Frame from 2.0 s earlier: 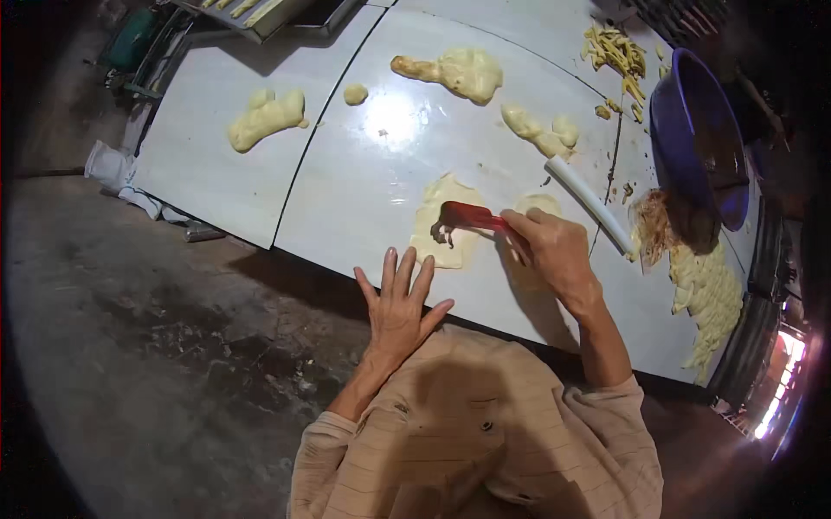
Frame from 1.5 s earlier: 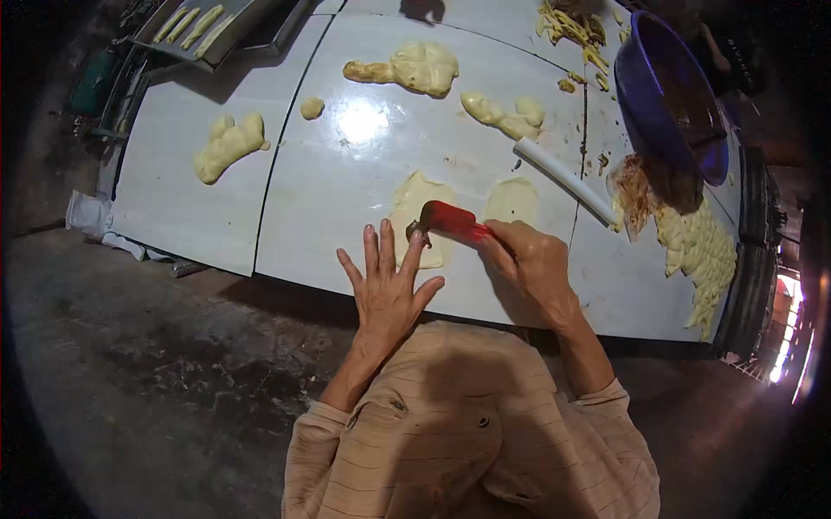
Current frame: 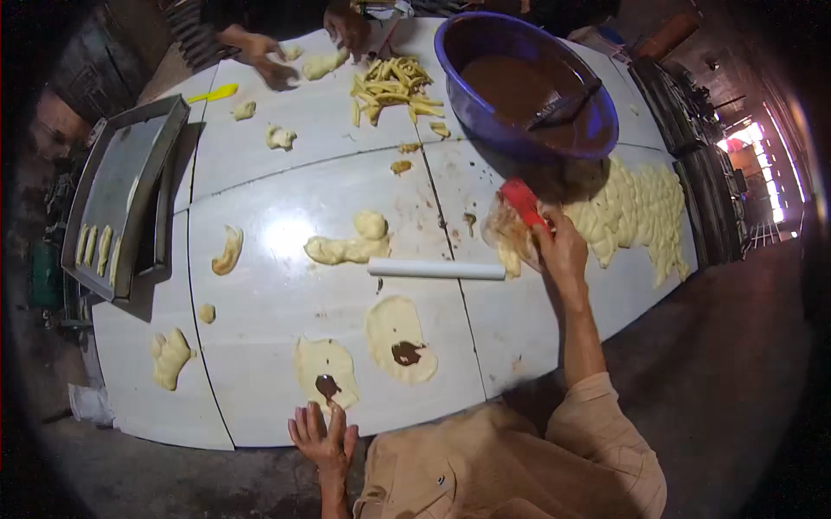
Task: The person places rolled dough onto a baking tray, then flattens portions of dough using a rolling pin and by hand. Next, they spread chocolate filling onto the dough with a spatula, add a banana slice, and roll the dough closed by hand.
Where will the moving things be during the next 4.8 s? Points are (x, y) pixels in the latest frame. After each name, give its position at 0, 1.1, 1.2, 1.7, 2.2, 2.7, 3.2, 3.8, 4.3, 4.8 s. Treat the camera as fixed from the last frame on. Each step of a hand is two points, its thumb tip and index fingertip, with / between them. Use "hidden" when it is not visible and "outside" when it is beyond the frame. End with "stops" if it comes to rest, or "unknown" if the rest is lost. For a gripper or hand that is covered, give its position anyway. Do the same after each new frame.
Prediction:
banana slice: hidden hidden hidden (425, 98) (422, 124) (412, 336) (402, 359) (410, 354) (408, 354) hidden
left hand: (350, 423)/(335, 405) (354, 430)/(343, 410) (354, 429)/(342, 409) (352, 430)/(341, 412) (352, 429)/(344, 410) (350, 422)/(340, 404) (382, 395)/(383, 379) (390, 369)/(386, 364) (383, 363)/(377, 357) (378, 359)/(381, 341)
right hand: (536, 217)/(545, 205) (429, 150)/(433, 144) (436, 160)/(440, 154) (428, 109)/(428, 103) (433, 130)/(435, 118) (429, 332)/(425, 321) (417, 356)/(412, 349) (436, 357)/(437, 348) (431, 351)/(433, 344) (431, 350)/(422, 330)

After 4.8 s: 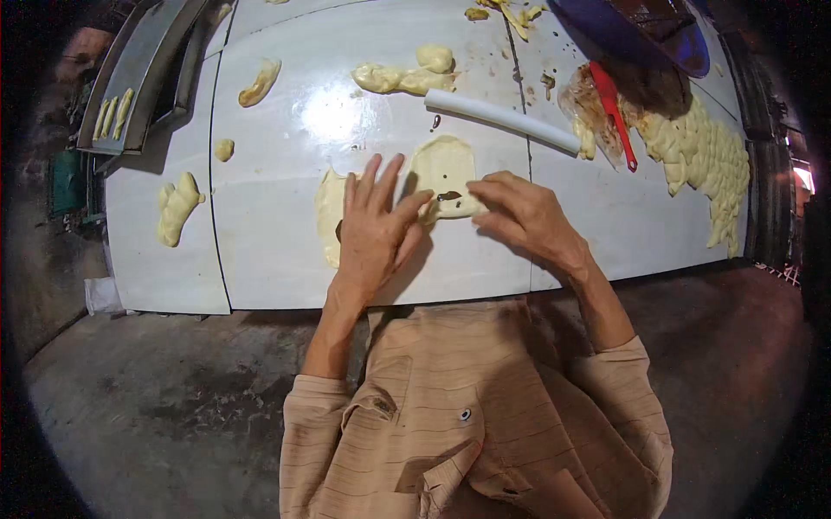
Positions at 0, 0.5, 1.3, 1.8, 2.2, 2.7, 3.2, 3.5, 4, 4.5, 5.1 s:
chocolate-filled dough piece: (445, 179) (443, 173) (446, 166) (449, 161) (445, 160) (443, 155) (442, 147) (440, 143) (445, 138) (467, 211) (465, 206)
left hand: (416, 216)/(425, 192) (417, 199)/(410, 187) (426, 192)/(415, 182) (428, 188)/(434, 171) (422, 184)/(420, 174) (422, 182)/(424, 161) (421, 165)/(429, 144) (418, 155)/(422, 135) (417, 151)/(423, 142) (438, 225)/(447, 202) (372, 250)/(362, 227)
right hand: (482, 214)/(476, 189) (477, 185)/(481, 177) (477, 177)/(487, 164) (470, 185)/(471, 172) (468, 169)/(470, 159) (468, 180)/(464, 158) (466, 159)/(463, 138) (463, 154)/(457, 129) (475, 149)/(469, 134) (487, 225)/(483, 203) (483, 3)/(494, 1)

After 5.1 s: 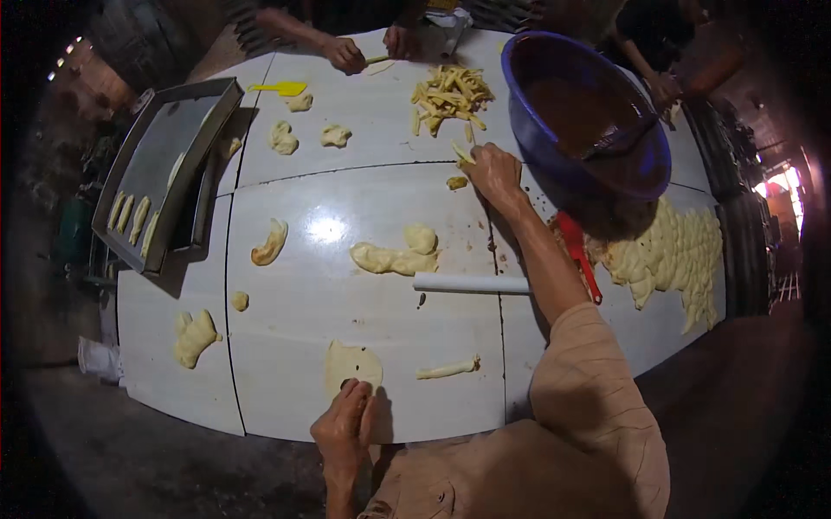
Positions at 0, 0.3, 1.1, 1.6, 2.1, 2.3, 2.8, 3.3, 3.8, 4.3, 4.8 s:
chocolate-filled dough piece: (353, 368) (353, 368) (353, 368) (353, 368) (353, 368) (351, 369) (352, 364) (353, 361) (351, 356) (352, 355) (350, 346)
banana slice: (462, 153) (461, 147) (381, 308) (349, 396) (357, 392) (351, 391) hidden hidden hidden hidden hidden
left hand: (369, 399)/(361, 383) (342, 403)/(333, 391) (287, 386)/(284, 372) (342, 414)/(337, 401) (345, 405)/(346, 397) (331, 386)/(329, 380) (339, 391)/(340, 376) (329, 374)/(326, 364) (331, 372)/(331, 359) (334, 370)/(333, 357) (332, 353)/(331, 338)
right hand: (461, 159)/(470, 153) (468, 149)/(475, 149) (410, 304)/(417, 298) (380, 396)/(375, 384) (384, 399)/(386, 391) (386, 384)/(387, 376) (379, 385)/(376, 370) (387, 363)/(382, 355) (382, 369)/(378, 357) (381, 367)/(377, 353) (383, 350)/(371, 333)

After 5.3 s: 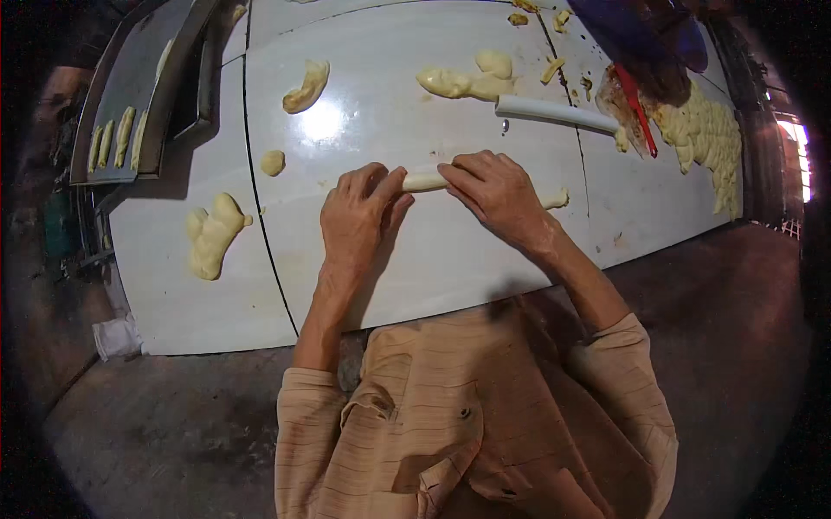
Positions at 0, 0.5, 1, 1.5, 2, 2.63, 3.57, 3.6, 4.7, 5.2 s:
chocolate-filled dough piece: (556, 200) (556, 200) (556, 200) (560, 203) (573, 199) (570, 201) (571, 202) (570, 202) (548, 206) (541, 187)
chocolate-filled dough piece: (423, 182) (424, 184) (521, 177) (527, 172) stops
left hand: (404, 196)/(401, 171) (395, 194)/(396, 180) (491, 184)/(494, 167) (523, 228)/(528, 202) (547, 203)/(559, 184) (555, 210)/(552, 194) (555, 207)/(556, 194) (556, 206)/(555, 194) (509, 222)/(514, 191) (492, 194)/(499, 184)
right hand: (457, 183)/(447, 164) (458, 185)/(447, 171) (552, 175)/(542, 160) (563, 219)/(560, 180) (564, 202)/(562, 187) (562, 199)/(560, 191) (569, 195)/(567, 196) (569, 196)/(567, 197) (559, 209)/(558, 190) (549, 194)/(551, 180)

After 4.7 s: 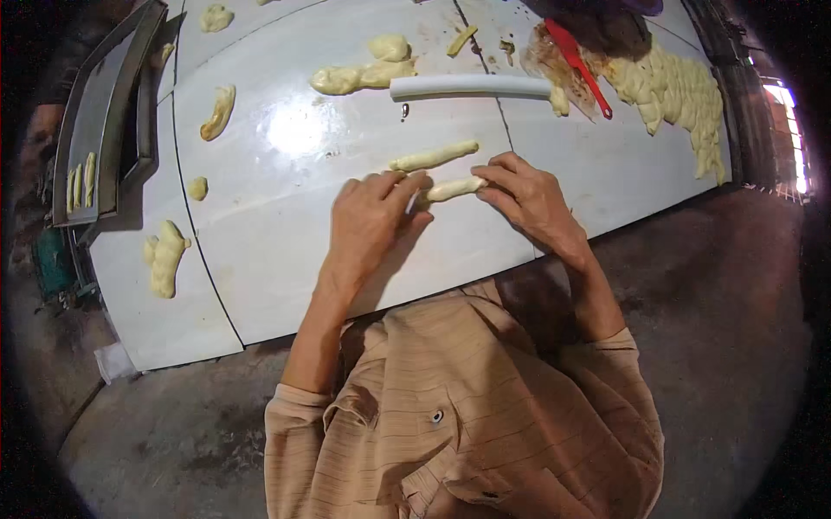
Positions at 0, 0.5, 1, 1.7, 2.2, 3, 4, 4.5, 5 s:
chocolate-filled dough piece: (453, 189) (440, 169) (440, 170) (443, 163) (366, 179) (93, 120) hidden hidden (93, 128)
chocolate-filled dough piece: (434, 157) (434, 157) (430, 156) (438, 150) (353, 168) (90, 120) hidden hidden (90, 129)
left hand: (427, 212)/(424, 178) (403, 184)/(408, 173) (409, 195)/(409, 179) (404, 163)/(410, 158) (323, 193)/(319, 183) (88, 138)/(91, 135) (67, 207)/(60, 197) (144, 362)/(138, 353) (163, 349)/(152, 336)
right hand: (486, 190)/(483, 169) (469, 174)/(469, 159) (480, 181)/(472, 160) (469, 162)/(460, 140) (393, 168)/(387, 144) (109, 88)/(104, 89) (110, 174)/(102, 174) (243, 366)/(214, 331) (236, 377)/(205, 348)

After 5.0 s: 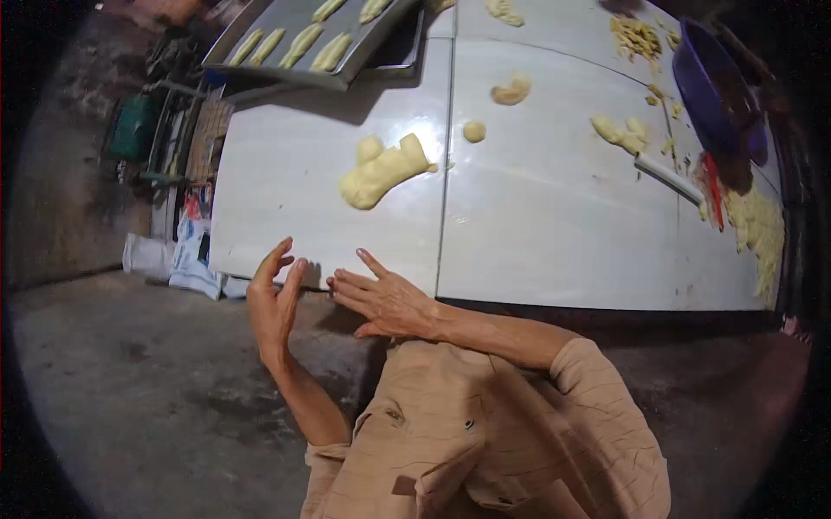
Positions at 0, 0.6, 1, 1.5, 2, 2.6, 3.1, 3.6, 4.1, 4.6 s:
white rolling pin: (670, 179) (670, 179) (670, 179) (670, 179) (670, 179) (670, 179) (586, 222) (553, 170) (558, 204) (563, 265)
large knobbly dough lump: (384, 171) (384, 171) (398, 162) (403, 164) (370, 173) stops
small plain dough portion: hidden hidden hidden (559, 216) (558, 232) (534, 228) (545, 224) stops
left hand: (301, 257)/(285, 238) (385, 205)/(370, 178) (404, 174)/(390, 142) (413, 180)/(393, 139) (547, 272)/(553, 229) (534, 286)/(530, 237) (530, 270)/(516, 221) (526, 138)/(511, 105) (539, 180)/(537, 140) (528, 276)/(515, 238)
right hand: (362, 331)/(341, 285) (490, 199)/(492, 168) (437, 169)/(433, 158) (565, 210)/(558, 208) (548, 239)/(561, 204) (654, 194)/(664, 169) (601, 234)/(602, 208) (557, 140)/(568, 110) (568, 216)/(568, 182) (560, 276)/(561, 245)

